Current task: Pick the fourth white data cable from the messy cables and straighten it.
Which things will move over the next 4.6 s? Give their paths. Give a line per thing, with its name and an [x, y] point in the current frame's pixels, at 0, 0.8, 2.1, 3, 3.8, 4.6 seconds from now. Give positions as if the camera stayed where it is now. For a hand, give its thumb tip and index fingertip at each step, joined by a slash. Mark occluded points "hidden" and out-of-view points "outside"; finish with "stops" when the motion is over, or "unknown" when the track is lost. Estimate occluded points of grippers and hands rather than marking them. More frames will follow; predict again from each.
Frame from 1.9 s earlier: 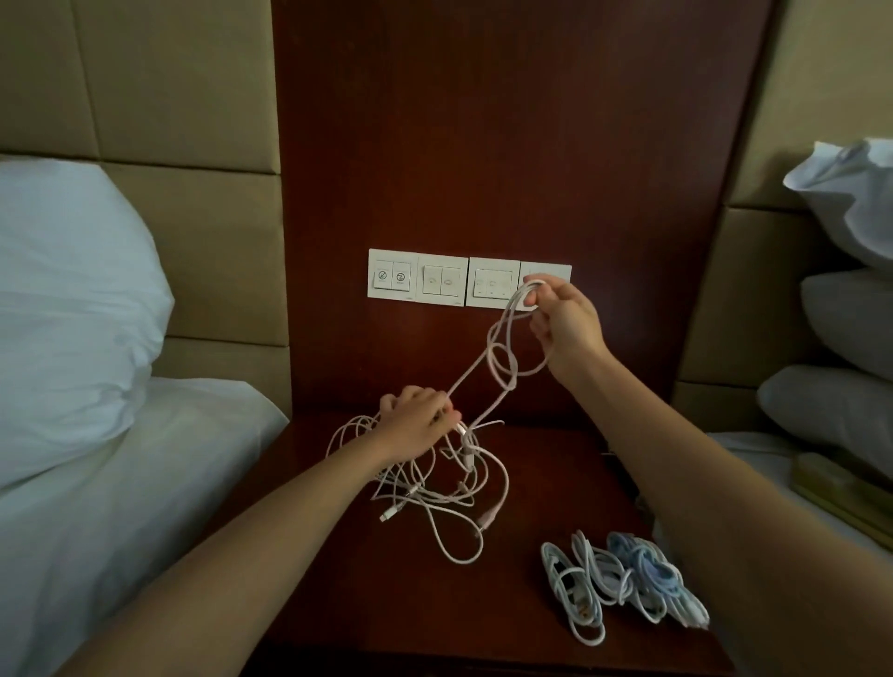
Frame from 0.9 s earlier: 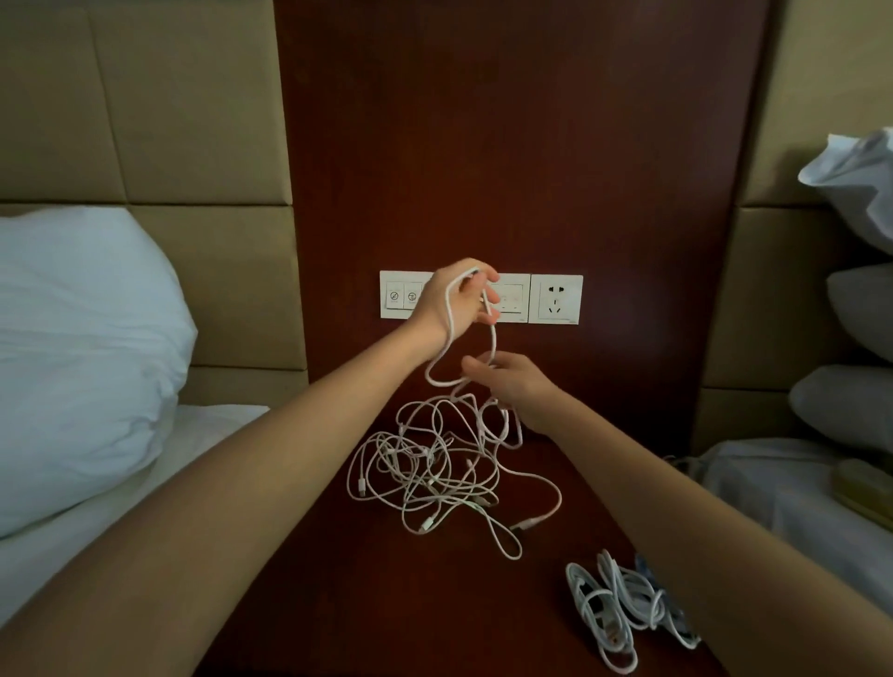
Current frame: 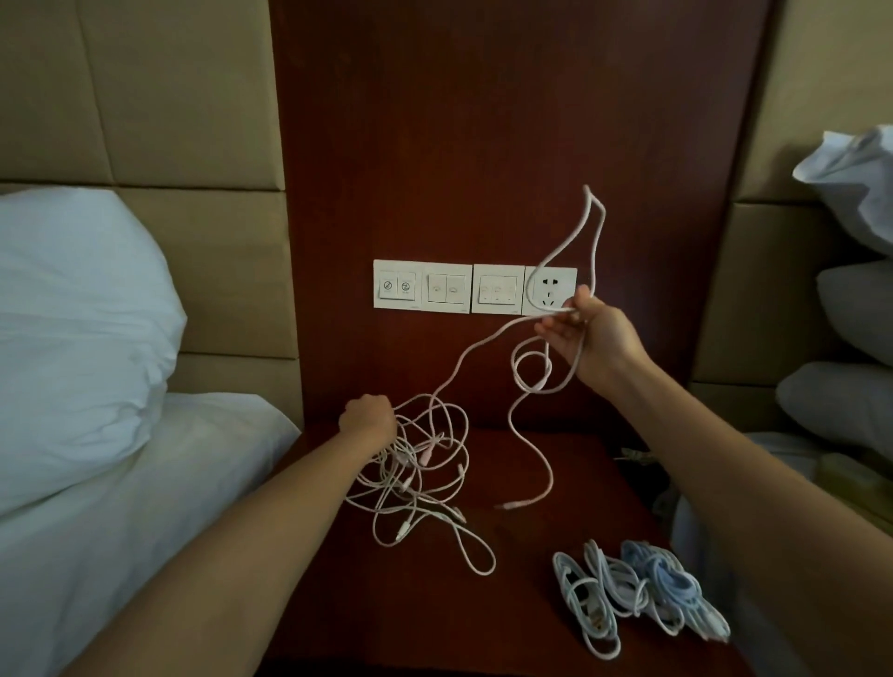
thick white data cable: [551, 314] [519, 324] [541, 466] [535, 502] [503, 503] [500, 468]
tangle of thin white cables: [414, 468] [408, 498] stops
left hand: [387, 417]/[388, 405] [415, 337]/[428, 336] [435, 439]/[476, 451] [455, 388]/[471, 398] [475, 386]/[455, 408] [450, 385]/[439, 404]
right hand: [567, 290]/[556, 304] [545, 308]/[536, 323] [565, 422]/[538, 422] [524, 413]/[513, 439] [477, 414]/[476, 433] [498, 417]/[476, 411]

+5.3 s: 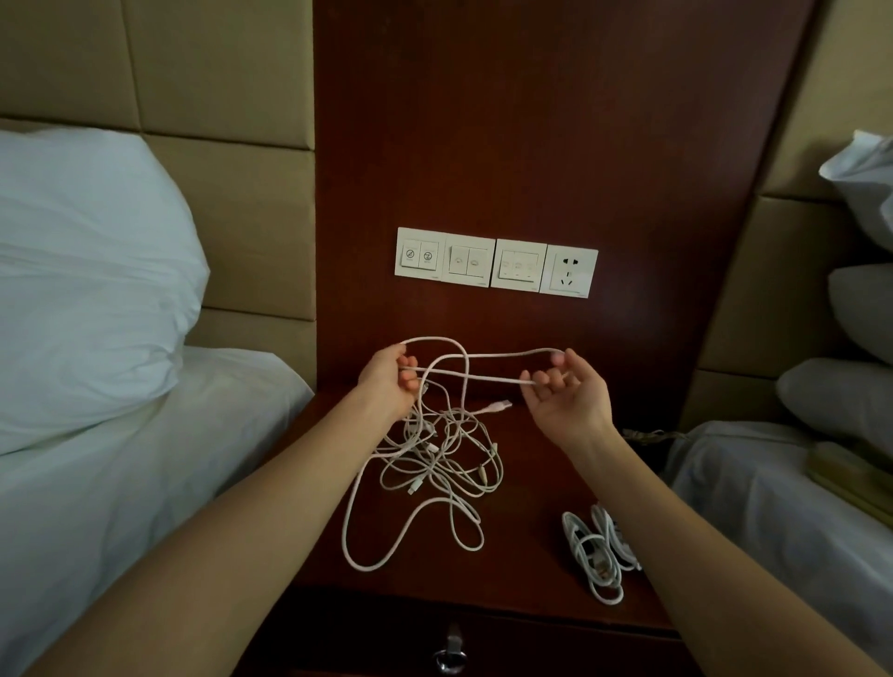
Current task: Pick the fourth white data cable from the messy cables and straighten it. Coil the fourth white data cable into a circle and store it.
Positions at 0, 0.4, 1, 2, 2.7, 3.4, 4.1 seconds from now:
thick white data cable: [453, 377] [448, 382] [452, 394] [477, 398] [498, 425] [515, 468] [520, 466]
left hand: [407, 353]/[406, 361] [375, 372]/[392, 365] [386, 337]/[388, 326] [474, 359]/[496, 373] [492, 393]/[506, 391] [521, 442]/[516, 464] [514, 467]/[515, 470]
right hand: [562, 351]/[550, 358] [580, 360]/[558, 342] [582, 389]/[561, 386] [480, 402]/[495, 354] [534, 390]/[520, 380] [567, 408]/[534, 397] [588, 409]/[567, 405]

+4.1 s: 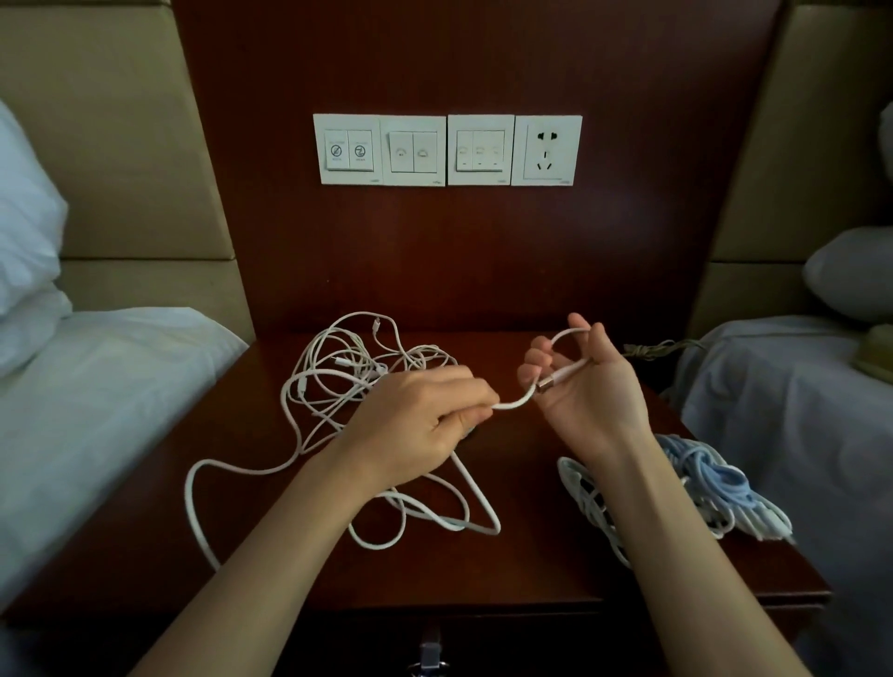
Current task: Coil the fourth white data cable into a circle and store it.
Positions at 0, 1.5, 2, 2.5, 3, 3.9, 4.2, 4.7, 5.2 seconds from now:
thick white data cable: [502, 406] [469, 410] [486, 398] [506, 383] [527, 380] [518, 434] [504, 444] [482, 456] [484, 413]
left hand: [493, 409]/[495, 413] [451, 349]/[468, 350] [471, 416]/[498, 408] [490, 401]/[497, 398] [476, 394]/[501, 384] [476, 418]/[525, 430] [495, 420]/[472, 415] [467, 387]/[427, 396] [424, 347]/[419, 395]
right hand: [589, 319]/[560, 317] [492, 342]/[444, 349] [542, 335]/[500, 310] [566, 344]/[527, 311] [587, 347]/[568, 320] [542, 343]/[523, 334] [477, 363]/[444, 386] [425, 397]/[422, 427] [472, 357]/[424, 376]

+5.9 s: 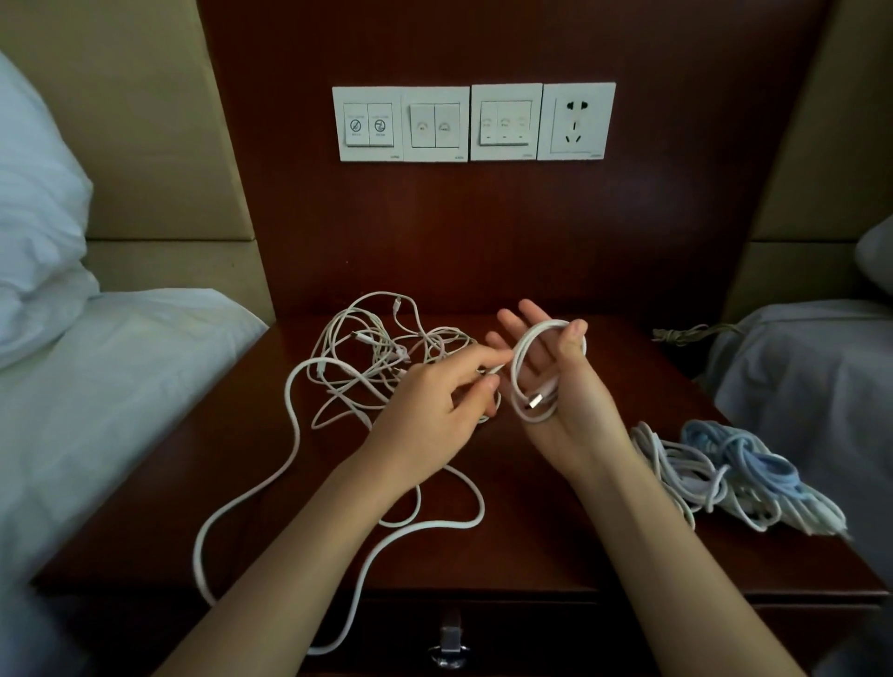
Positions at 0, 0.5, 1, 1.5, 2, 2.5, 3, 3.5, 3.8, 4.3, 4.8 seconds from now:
thick white data cable: [537, 370] [560, 372] [541, 399] [497, 433] [504, 436] [488, 429] [508, 371] [536, 368] [565, 364] [565, 375] [519, 392]
left hand: [492, 376]/[520, 352] [500, 386]/[496, 377] [542, 430]/[516, 430] [546, 450]/[462, 393] [491, 384]/[422, 382] [463, 358]/[444, 367] [454, 351]/[481, 358] [488, 386]/[476, 422] [482, 438]/[475, 444] [494, 418]/[520, 421] [523, 418]/[479, 410]
right hand: [572, 317]/[517, 301] [606, 316]/[580, 296] [522, 330]/[528, 339] [463, 344]/[445, 398] [443, 360]/[414, 411] [454, 373]/[415, 429] [535, 312]/[468, 315] [575, 318]/[514, 306] [604, 310]/[569, 297] [540, 346]/[565, 311] [504, 411]/[484, 344]

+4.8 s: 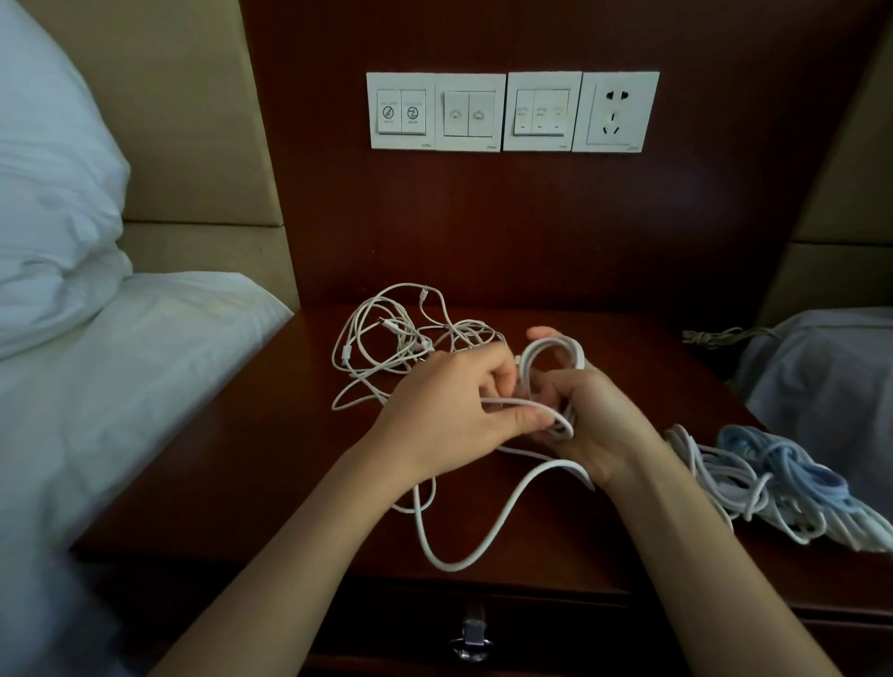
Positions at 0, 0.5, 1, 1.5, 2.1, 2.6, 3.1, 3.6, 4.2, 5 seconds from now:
thick white data cable: [551, 388] [528, 409] [490, 425] [494, 430] [564, 352] [559, 361] [586, 346] [634, 351] [571, 380] [506, 413]
left hand: [556, 414]/[511, 404] [541, 406]/[529, 366] [515, 395]/[466, 402] [484, 363]/[478, 372] [479, 339]/[507, 333] [525, 395]/[545, 345] [540, 423]/[539, 331] [548, 417]/[558, 416] [577, 413]/[567, 397] [524, 387]/[476, 385]
right hand: [533, 407]/[515, 338] [514, 330]/[461, 397] [467, 425]/[424, 415] [471, 407]/[459, 433] [572, 310]/[529, 316] [553, 328]/[522, 326] [618, 303]/[562, 303] [700, 299]/[631, 294] [563, 336]/[548, 326] [487, 413]/[462, 410]

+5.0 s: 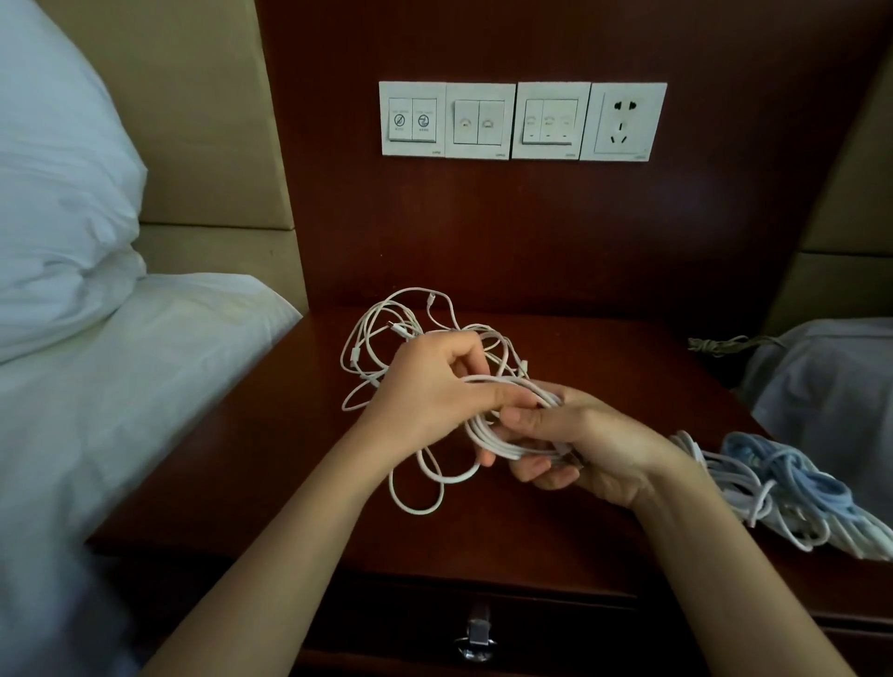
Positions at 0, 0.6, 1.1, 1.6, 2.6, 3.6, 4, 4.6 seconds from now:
thick white data cable: [513, 416] [570, 359] [597, 357] [575, 359] [637, 366] [556, 408] [532, 429] [572, 373]
left hand: [532, 391]/[484, 388] [511, 342]/[530, 355] [538, 376]/[565, 350] [506, 355]/[516, 352] [561, 403]/[584, 394] [577, 385]/[521, 362] [542, 365]/[504, 371] [505, 347]/[533, 352]
right hand: [495, 416]/[469, 412] [595, 315]/[542, 308] [633, 320]/[590, 299] [604, 319]/[563, 293] [653, 328]/[648, 316] [534, 350]/[490, 384] [505, 405]/[465, 382] [584, 325]/[530, 337]

